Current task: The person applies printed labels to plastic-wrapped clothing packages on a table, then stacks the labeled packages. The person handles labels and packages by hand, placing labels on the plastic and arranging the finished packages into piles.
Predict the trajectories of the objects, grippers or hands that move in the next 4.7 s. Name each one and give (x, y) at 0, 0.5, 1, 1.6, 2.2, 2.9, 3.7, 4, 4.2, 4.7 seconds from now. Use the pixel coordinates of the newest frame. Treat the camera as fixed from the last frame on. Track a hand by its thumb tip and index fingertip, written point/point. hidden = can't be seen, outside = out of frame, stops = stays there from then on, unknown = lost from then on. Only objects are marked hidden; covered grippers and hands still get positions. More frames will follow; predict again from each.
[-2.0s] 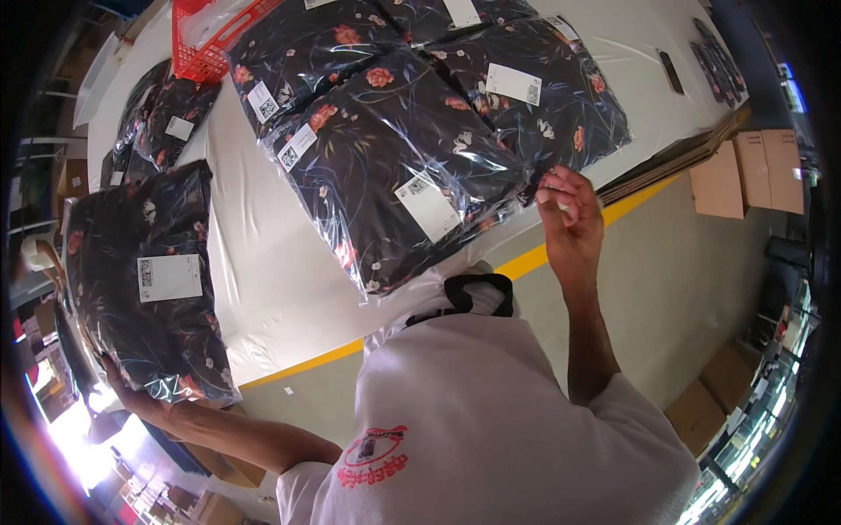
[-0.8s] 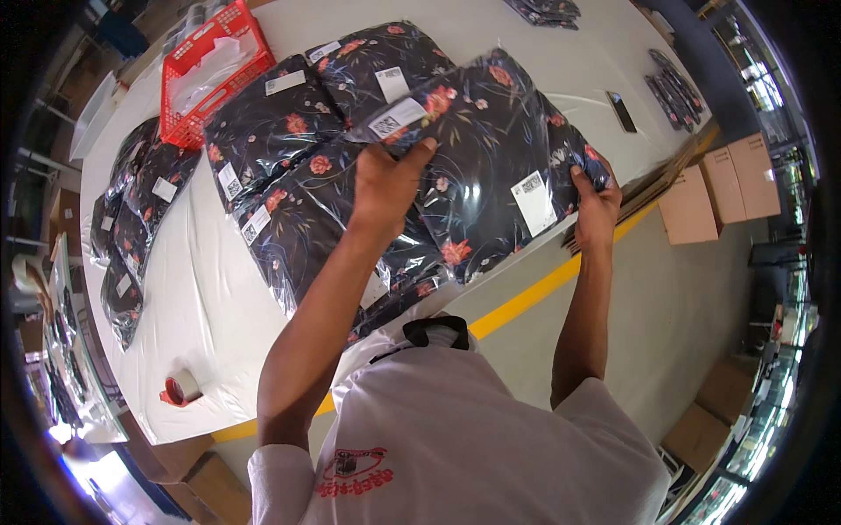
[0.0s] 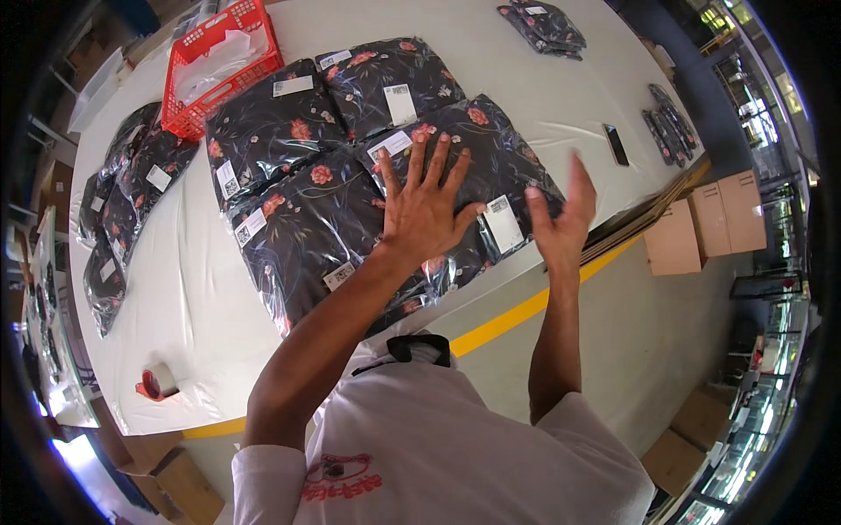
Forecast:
bagged floral garment: (160, 164) (160, 164) (150, 169) (195, 282) (156, 144) (383, 86) (380, 70) stops
bagged floral garment: (125, 217) (125, 217) (125, 217) (125, 217) (125, 217) (125, 217) (142, 205) (168, 262) (186, 282) (216, 132)
left hand: (479, 204)/(462, 152) (342, 205)/(311, 157) (159, 193)/(169, 199) (226, 355)/(234, 346) (126, 180)/(149, 160) (336, 79)/(311, 61) (135, 233)/(143, 235) (179, 296)/(184, 287) (145, 356)/(158, 349) (161, 121)/(172, 110)
right hand: (527, 189)/(565, 157) (543, 215)/(562, 188) (543, 327)/(565, 301) (228, 291)/(231, 293) (192, 90)/(224, 65) (435, 61)/(453, 52) (207, 294)/(213, 269) (171, 260)/(176, 257) (180, 275)/(185, 269) (210, 156)/(241, 152)

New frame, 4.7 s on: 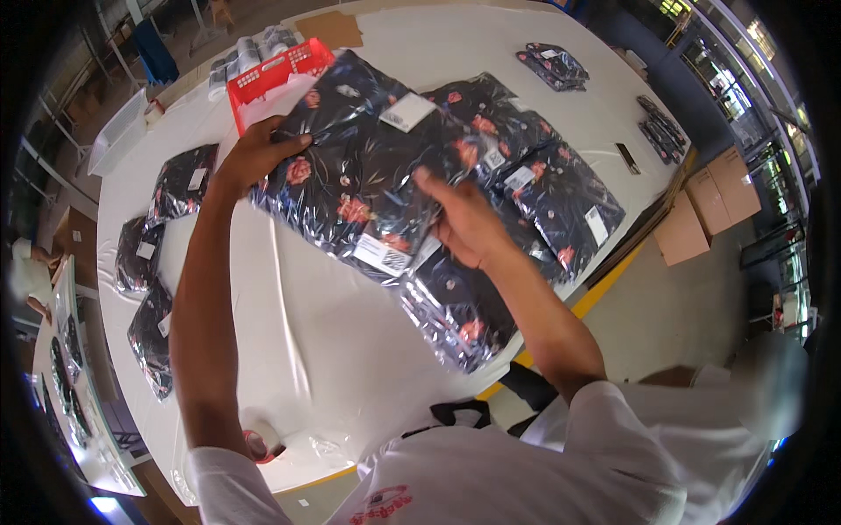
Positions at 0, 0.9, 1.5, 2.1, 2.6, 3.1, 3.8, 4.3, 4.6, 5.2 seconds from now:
bagged floral garment: (361, 164) (371, 173) (382, 170) stops
bagged floral garment: (152, 339) (152, 339) (176, 333) (284, 368) (490, 262) (472, 271) (471, 262) stops
bagged floral garment: (138, 253) (138, 253) (138, 253) (138, 253) (138, 253) (138, 253) (140, 260) (138, 312) (192, 335) (586, 189)
left hand: (305, 145)/(301, 138) (293, 140)/(277, 114) (163, 366)/(166, 373) (242, 448)/(231, 393) (473, 309)/(466, 308) (412, 302)/(396, 272) (147, 274)/(153, 269) (127, 302)/(127, 300) (115, 353)/(109, 308) (584, 229)/(571, 230)
right hand: (412, 179)/(419, 181) (421, 197)/(443, 165) (282, 378)/(273, 359) (338, 348)/(337, 317) (541, 227)/(544, 213) (509, 240)/(517, 215) (496, 408)/(503, 401) (286, 339)/(293, 334) (275, 251)/(270, 259) (618, 149)/(610, 134)

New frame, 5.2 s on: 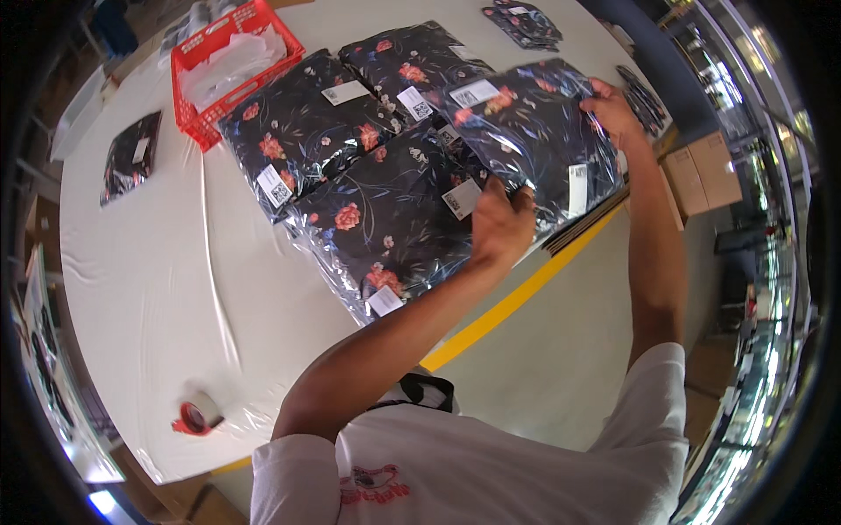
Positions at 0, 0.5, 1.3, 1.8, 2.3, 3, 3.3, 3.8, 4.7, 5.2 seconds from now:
bagged floral garment: (532, 144) (513, 154) (526, 143) (526, 143) (526, 143) (526, 143) (526, 143) (526, 143) hidden hidden
bagged floral garment: (131, 156) (131, 156) (126, 162) (112, 196) (143, 343) (417, 216) (411, 216) (416, 220) hidden hidden
left hand: (524, 191)/(510, 191) (524, 229)/(507, 179) (152, 170)/(160, 173) (102, 199)/(106, 197) (88, 366)/(88, 340) (365, 298)/(366, 290) (373, 277)/(360, 269) (292, 433)/(293, 423) (200, 508)/(202, 506) (153, 494)/(158, 495)
right hand: (579, 104)/(570, 88) (542, 111)/(546, 95) (508, 412)/(513, 414) (357, 389)/(365, 384) (302, 331)/(310, 264) (471, 153)/(473, 114) (435, 159)/(444, 123) (555, 212)/(562, 193) (160, 448)/(149, 437) unknown

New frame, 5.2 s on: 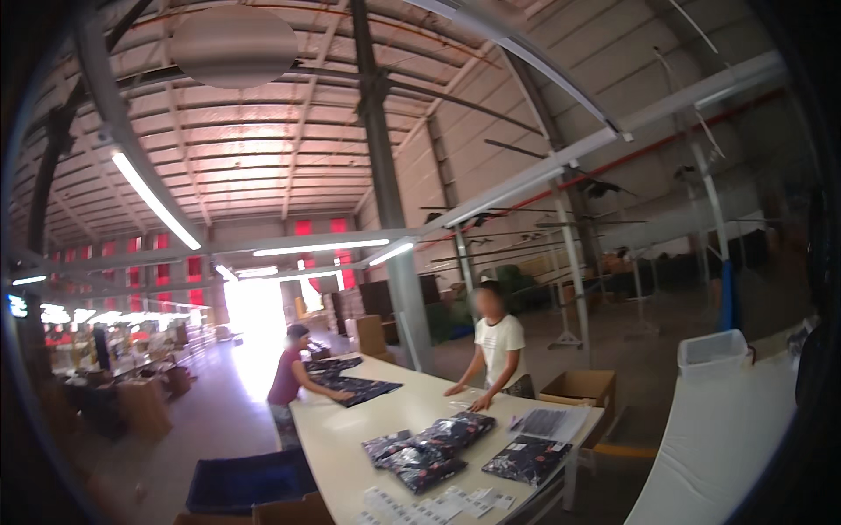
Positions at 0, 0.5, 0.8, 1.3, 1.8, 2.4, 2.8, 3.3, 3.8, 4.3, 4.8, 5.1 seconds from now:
bagged floral garment: (528, 461) (528, 461) (528, 461) (528, 461) (528, 461) (523, 455) (524, 455) (524, 453) (511, 447) (572, 437) (709, 514) (653, 479)
left hand: outside outside outside outside (494, 475)/(488, 478) (513, 469)/(491, 491) (517, 471)/(497, 491) (518, 466)/(515, 477) (509, 438)/(503, 440) (591, 493)/(582, 513) unknown

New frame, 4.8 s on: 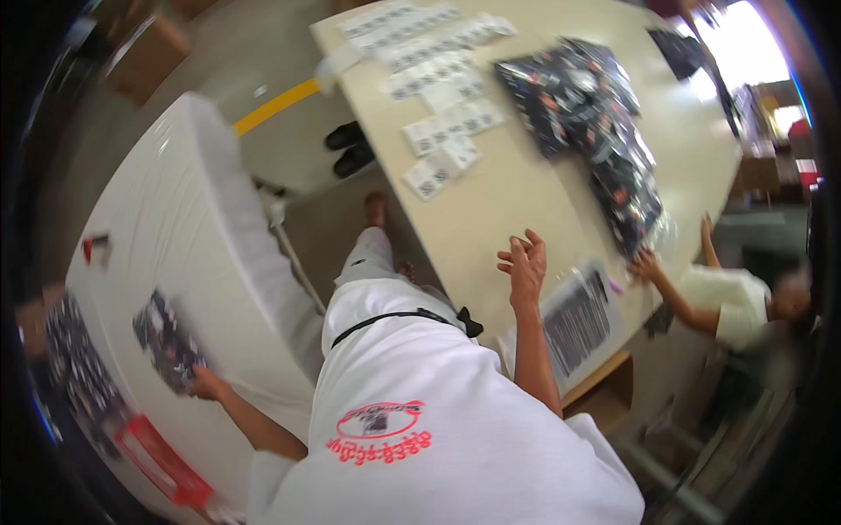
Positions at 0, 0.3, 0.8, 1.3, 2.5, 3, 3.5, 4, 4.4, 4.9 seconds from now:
bagged floral garment: (541, 98) (541, 98) (552, 105) (569, 117) (523, 243) stops
short strip of QR labels: (442, 167) (442, 167) (442, 167) (442, 167) (442, 168) (466, 164) (472, 152) (473, 156) (465, 161) (463, 151)
white QR label sticker: hidden hidden hidden hidden hidden hidden hidden hidden (459, 163) (468, 207)
left hand: (186, 351)/(182, 368) (237, 131)/(212, 115) (530, 86)/(516, 61) (564, 79)/(557, 83) (446, 151)/(434, 145) (469, 140)/(466, 140) (480, 130)/(475, 139) (478, 134)/(473, 149) (477, 138)/(473, 154) (474, 118)/(475, 136)
right hand: (514, 240)/(525, 232) (514, 242)/(520, 236) (559, 157)/(561, 172) (591, 175)/(588, 177) (470, 196)/(482, 190) (459, 181)/(465, 183) (470, 171)/(484, 164) (472, 172)/(487, 165) (467, 171)/(480, 166) (490, 226)/(498, 228)

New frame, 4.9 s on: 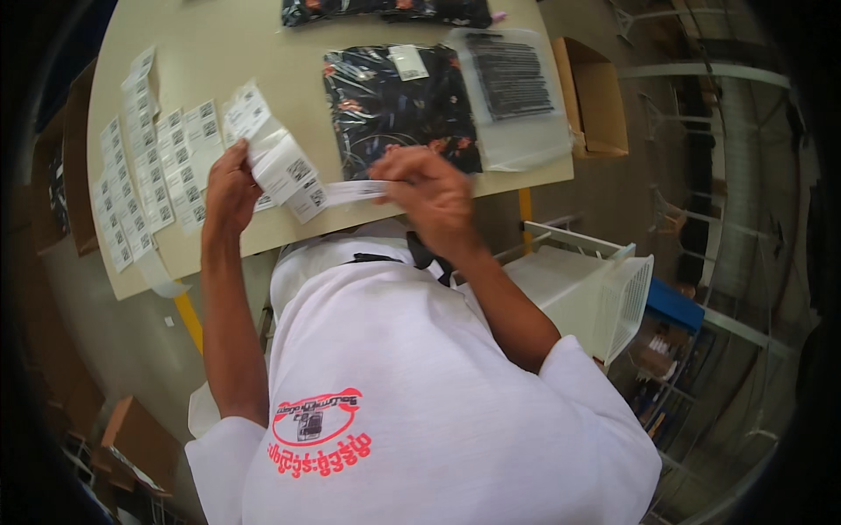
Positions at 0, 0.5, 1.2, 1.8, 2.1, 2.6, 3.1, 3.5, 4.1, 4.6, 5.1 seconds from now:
bagged floral garment: (401, 112) (401, 112) (401, 112) (401, 112) (399, 116) (405, 126) (328, 493) (363, 488) hidden hidden hidden
bagged floral garment: (342, 10) (342, 10) (342, 10) (342, 10) (342, 10) (342, 10) (342, 10) (342, 10) outside (381, 35) (426, 83)
short strip of QR labels: (276, 155) (278, 165) (287, 174) (287, 174) (287, 174) (287, 174) (287, 174) (287, 174) (288, 175) stops
white QR label sticker: (355, 192) (478, 166) (453, 163) (450, 162) (444, 163) (500, 130) hidden hidden hidden hidden hidden
left hand: (242, 139)/(262, 139) (243, 141)/(254, 141) (287, 151)/(261, 131) (382, 148)/(365, 118) (361, 124)/(312, 111) (366, 140)/(349, 132) (349, 517)/(339, 515) (308, 449)/(309, 451) (297, 205)/(278, 207) (292, 193)/(279, 196) (271, 184)/(268, 186)
right hand: (389, 183)/(394, 175) (499, 162)/(499, 150) (483, 160)/(474, 142) (480, 156)/(477, 144) (466, 154)/(464, 144) (506, 115)/(490, 106) (348, 129)/(337, 135) (371, 140)/(362, 145) (349, 7)/(346, 23) (419, 65)/(421, 60) (456, 72)/(453, 61)

